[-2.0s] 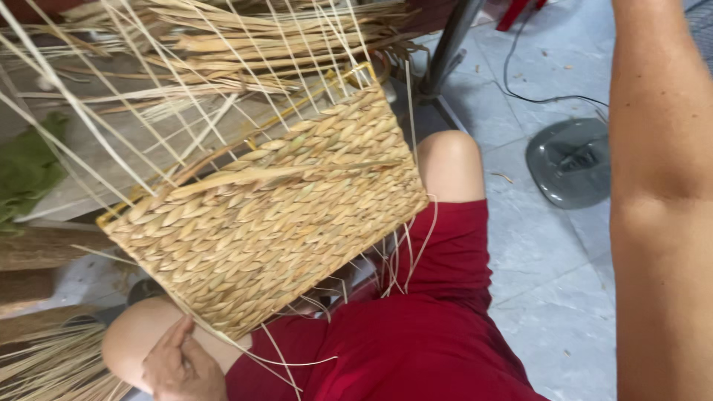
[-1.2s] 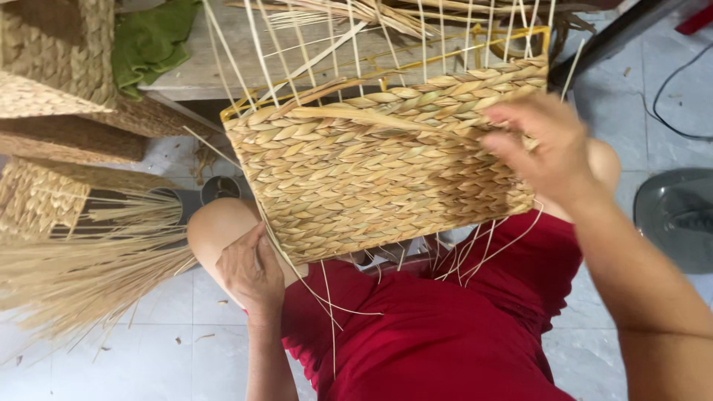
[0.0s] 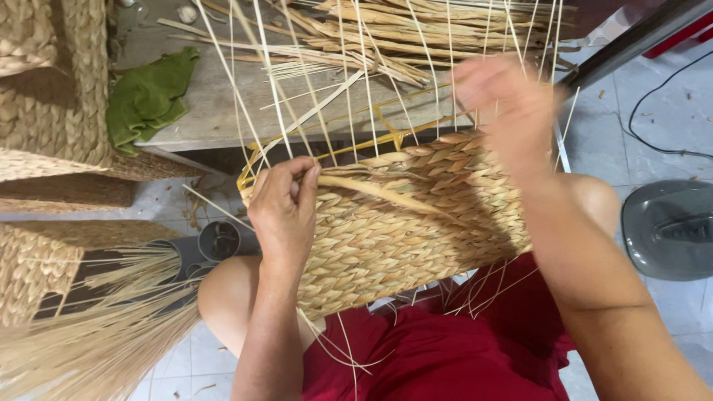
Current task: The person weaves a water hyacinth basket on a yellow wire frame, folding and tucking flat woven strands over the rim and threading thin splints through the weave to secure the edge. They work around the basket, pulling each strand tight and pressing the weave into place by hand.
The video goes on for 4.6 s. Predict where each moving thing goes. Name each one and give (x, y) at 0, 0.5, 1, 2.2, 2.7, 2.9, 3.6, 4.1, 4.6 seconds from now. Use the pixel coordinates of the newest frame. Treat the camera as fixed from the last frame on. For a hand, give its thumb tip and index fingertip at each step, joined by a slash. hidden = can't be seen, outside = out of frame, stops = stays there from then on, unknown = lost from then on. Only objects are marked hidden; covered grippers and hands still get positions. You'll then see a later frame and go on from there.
woven water hyacinth basket on yellow wire frame: (396, 217) (409, 200) (410, 199) (401, 205) (406, 204) stops
long dried water hyacinth strand: hidden hidden (515, 31) (473, 236) (478, 187) (489, 192) (487, 188) (497, 190) hidden
left hand: (317, 168)/(309, 164) (314, 171)/(306, 168) (313, 172)/(303, 165) (482, 237)/(490, 236) (315, 182)/(306, 166) (320, 175)/(313, 166) (323, 200)/(318, 194) (322, 163)/(312, 158) (333, 162)/(322, 159)
right hand: (476, 92)/(471, 95) (481, 56)/(482, 43) (521, 40)/(527, 37) (453, 179)/(429, 175) (403, 168)/(397, 154) (361, 174)/(361, 162) (333, 183)/(333, 167) (368, 210)/(378, 191) (367, 171)/(361, 160)

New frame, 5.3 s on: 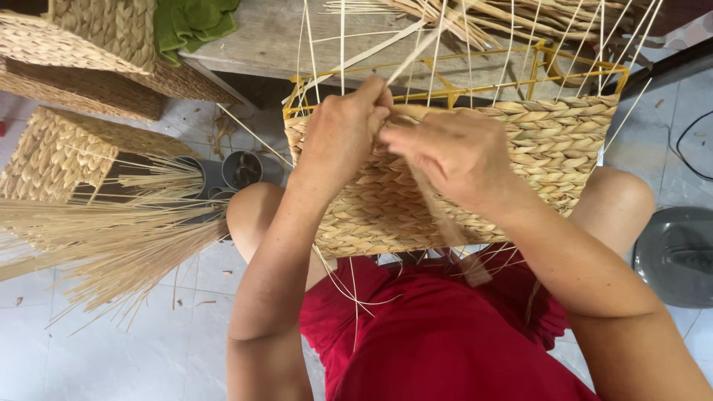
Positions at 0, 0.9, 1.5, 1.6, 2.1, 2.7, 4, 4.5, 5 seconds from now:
long dried water hyacinth strand: hidden (545, 190) (575, 148) (581, 137) (581, 162) hidden (572, 161) (562, 235) (493, 149)
left hand: (385, 103)/(383, 102) (382, 114)/(372, 89) (400, 124)/(409, 119) (399, 124)/(406, 120) (397, 126)/(407, 119) (385, 121)/(389, 107) (390, 92)/(396, 88) (410, 105)/(406, 94) (411, 105)/(404, 100)
right hand: (392, 147)/(390, 133) (431, 159)/(458, 130) (429, 116)/(435, 120) (431, 121)/(433, 115) (415, 134)/(415, 122) (412, 85)/(412, 76) (435, 121)/(449, 122) (448, 170)/(430, 166) (439, 74)/(432, 53)

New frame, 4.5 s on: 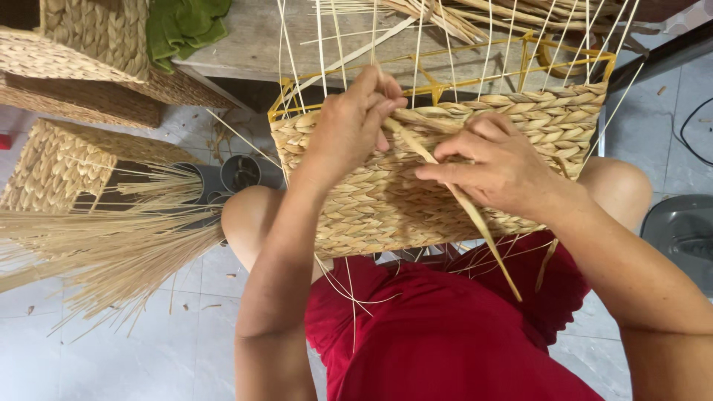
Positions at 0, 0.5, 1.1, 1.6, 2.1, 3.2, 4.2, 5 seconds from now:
long dried water hyacinth strand: (555, 228) (482, 144) (498, 163) (495, 163) (499, 161) (455, 17) (377, 20) (353, 25)
left hand: (397, 103)/(394, 93) (398, 103)/(391, 98) (415, 105)/(422, 93) (399, 92)/(404, 83) (408, 101)/(406, 90) (429, 138)/(416, 127) (431, 126)/(417, 106) (415, 119)/(410, 106)
right hand: (438, 167)/(419, 163) (426, 70)/(417, 50) (446, 109)/(460, 88) (460, 112)/(471, 108) (444, 145)/(451, 129) (441, 113)/(432, 104) (433, 94)/(432, 86) (434, 90)/(424, 91)

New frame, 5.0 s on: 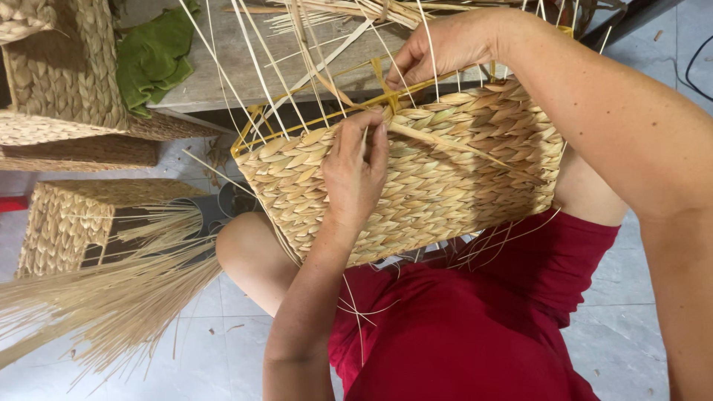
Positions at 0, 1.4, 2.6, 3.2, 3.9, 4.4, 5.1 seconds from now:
long dried water hyacinth strand: (303, 45) (430, 75) (468, 69) (270, 119) (535, 97) (558, 99) (568, 106)
left hand: (381, 127)/(372, 116) (372, 142)/(370, 131) (399, 97)/(399, 96) (293, 135)/(299, 113) (362, 155)/(370, 121) (357, 149)/(373, 111) (354, 120)/(341, 101)
right hand: (400, 90)/(392, 92) (427, 61)/(416, 52) outside (445, 149)/(437, 118) (546, 83)/(530, 81) (570, 83)/(566, 38) (554, 103)/(566, 71)

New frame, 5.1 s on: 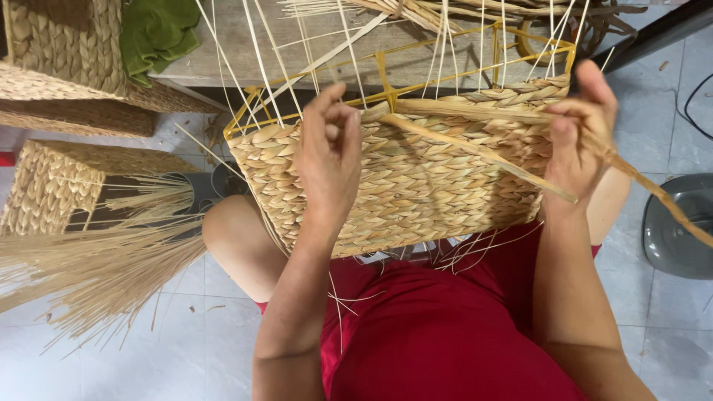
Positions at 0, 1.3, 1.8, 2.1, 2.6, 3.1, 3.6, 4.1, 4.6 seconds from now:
long dried water hyacinth strand: (568, 125) (590, 207) (602, 172) (500, 132) stops
long dried water hyacinth strand: hidden hidden hidden hidden hidden hidden (601, 118) (522, 234) (512, 168)
left hand: (357, 114)/(346, 94) (410, 91)/(413, 91) (405, 91)/(411, 85) (376, 116)/(379, 94) (353, 181)/(360, 170) (410, 183)/(418, 169) (610, 226)/(601, 195) (522, 212)/(533, 213) (485, 198)/(476, 176)
right hand: (554, 121)/(570, 90) (426, 113)/(427, 102) (479, 104)/(492, 100) (593, 10)/(577, 22) (490, 13)/outside unknown

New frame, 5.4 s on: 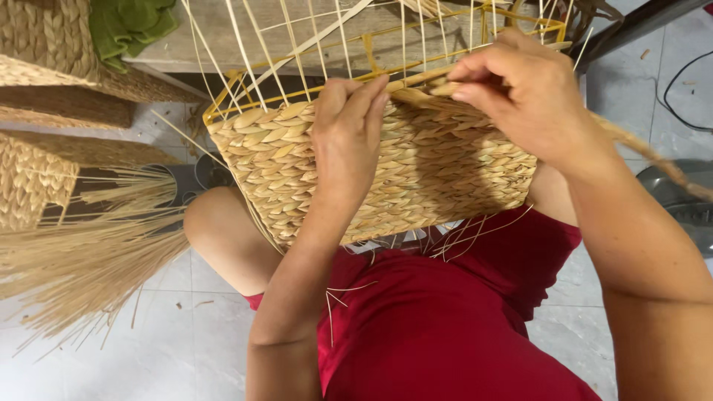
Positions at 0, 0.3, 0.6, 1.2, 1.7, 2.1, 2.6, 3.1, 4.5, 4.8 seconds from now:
long dried water hyacinth strand: (607, 128) (606, 133) (604, 142) (588, 131) (622, 144) (628, 192) (490, 199) (480, 208) (665, 133) outside
left hand: (385, 97)/(380, 79) (405, 91)/(402, 80) (398, 115)/(395, 105) (395, 94)/(387, 84) (411, 90)/(418, 89) (410, 80)/(400, 73) (407, 71)/(408, 70) (432, 88)/(440, 69) (445, 88)/(439, 81) (431, 74)/(419, 67)
right hand: (460, 91)/(464, 73) (435, 79)/(442, 65) (420, 94)/(421, 75) (414, 93)/(421, 81) (472, 90)/(472, 87) (445, 78)/(437, 65) (498, 40)/(483, 52) (497, 76)/(507, 61) (497, 69)/(480, 61) (468, 94)/(459, 82)

